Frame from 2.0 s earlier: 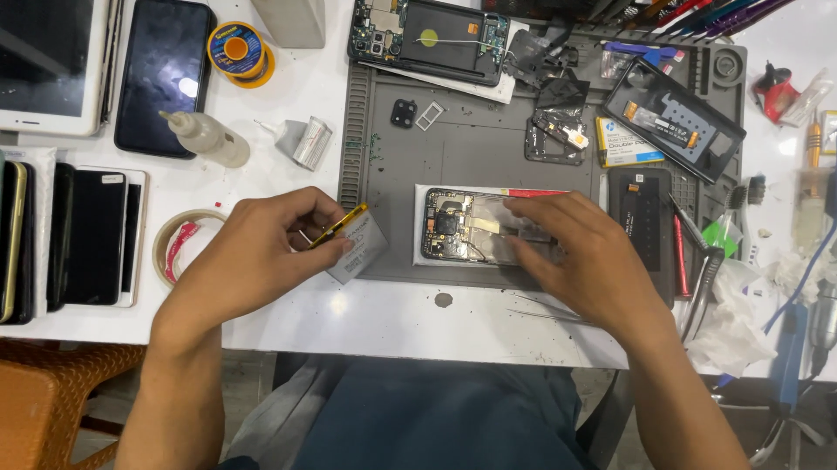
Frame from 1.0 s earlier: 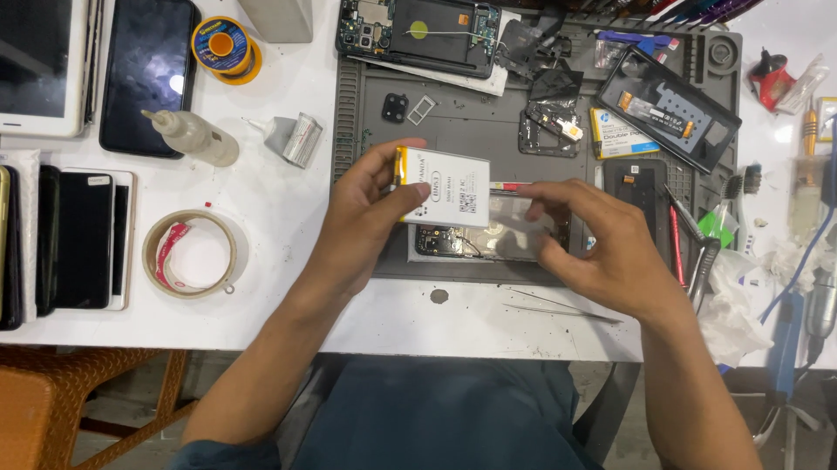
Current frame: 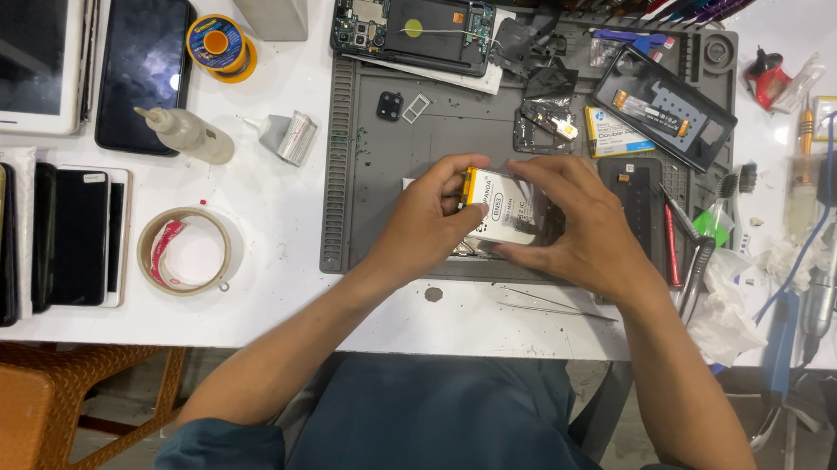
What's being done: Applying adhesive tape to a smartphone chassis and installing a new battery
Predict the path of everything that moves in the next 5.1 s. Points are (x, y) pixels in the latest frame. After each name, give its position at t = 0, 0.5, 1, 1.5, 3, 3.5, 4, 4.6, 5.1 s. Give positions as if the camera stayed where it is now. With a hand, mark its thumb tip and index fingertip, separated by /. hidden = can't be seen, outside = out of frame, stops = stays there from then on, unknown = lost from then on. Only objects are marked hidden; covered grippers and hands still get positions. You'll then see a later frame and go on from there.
left hand: (483, 208)/(491, 163) (457, 256)/(455, 170) (460, 252)/(468, 201) (450, 248)/(455, 219) (456, 251)/(453, 223) (460, 237)/(456, 221) (454, 236)/(457, 232) (446, 237)/(451, 240) (454, 243)/(461, 237)
right hand: (495, 253)/(504, 172) (505, 253)/(509, 178) (507, 257)/(507, 182) (508, 263)/(508, 182) (504, 264)/(514, 188) stops

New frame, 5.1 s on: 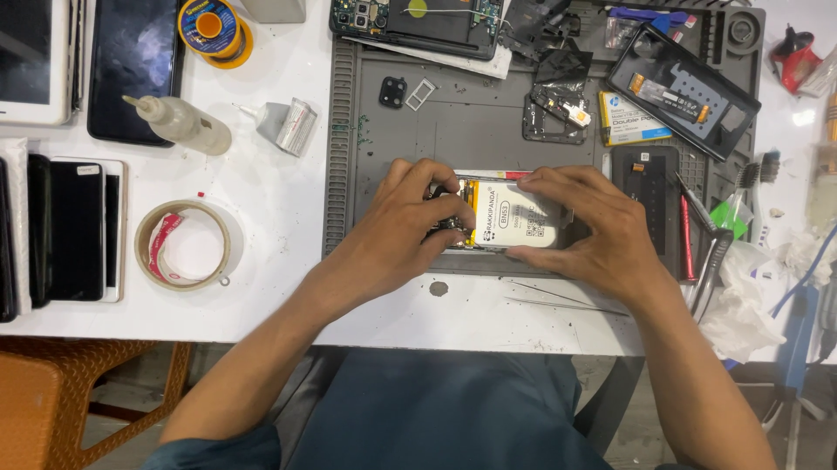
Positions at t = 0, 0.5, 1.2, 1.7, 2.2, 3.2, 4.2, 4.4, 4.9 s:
left hand: (460, 236)/(468, 229) (464, 249)/(446, 224) (471, 242)/(459, 221) (445, 228)/(460, 234) (458, 236)/(460, 225) (467, 239)/(463, 239) (465, 231)/(459, 234) (463, 235)/(458, 210) (449, 235)/(458, 222)

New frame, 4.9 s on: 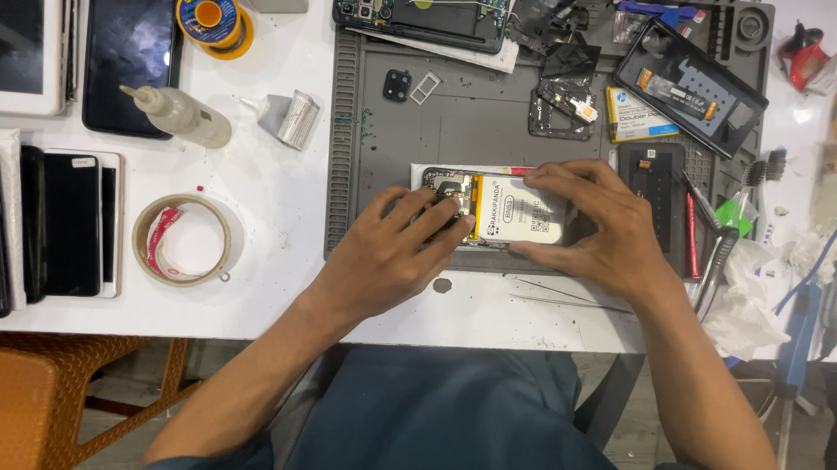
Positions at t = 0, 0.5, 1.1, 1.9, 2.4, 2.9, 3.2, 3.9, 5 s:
left hand: (453, 233)/(463, 220) (445, 235)/(461, 216) (450, 238)/(459, 218) (438, 239)/(455, 217) (447, 251)/(462, 215) (444, 260)/(463, 215) (444, 254)/(466, 218) (465, 239)/(468, 230) (469, 240)/(471, 230)
right hand: (512, 251)/(532, 179) (513, 250)/(532, 178) (513, 250)/(531, 180) (512, 251)/(531, 180) (513, 252)/(531, 179) (513, 252)/(532, 180) (515, 255)/(532, 179) (516, 257)/(529, 177) (547, 244)/(558, 199)

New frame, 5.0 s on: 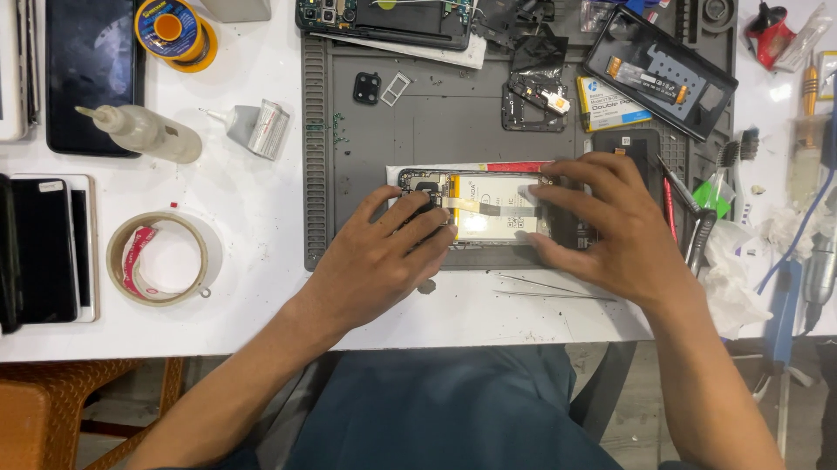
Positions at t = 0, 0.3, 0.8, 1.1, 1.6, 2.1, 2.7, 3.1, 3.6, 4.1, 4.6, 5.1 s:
left hand: (446, 239)/(447, 228) (446, 240)/(448, 227) (436, 235)/(438, 217) (434, 238)/(433, 224) (437, 247)/(439, 225) (437, 244)/(444, 227) (432, 243)/(444, 232) (430, 240)/(440, 238) (430, 244)/(442, 230) (445, 246)/(445, 232) (444, 252)/(438, 242) (482, 254)/(481, 185)
right hand: (525, 237)/(533, 191) (511, 243)/(530, 199) (481, 264)/(493, 224) (458, 272)/(465, 220) (460, 266)/(459, 222) (468, 251)/(465, 222) (470, 248)/(468, 224) (465, 246)/(471, 229) (467, 246)/(472, 229) (491, 246)/(495, 224) (511, 242)/(524, 225) (509, 246)/(539, 208)

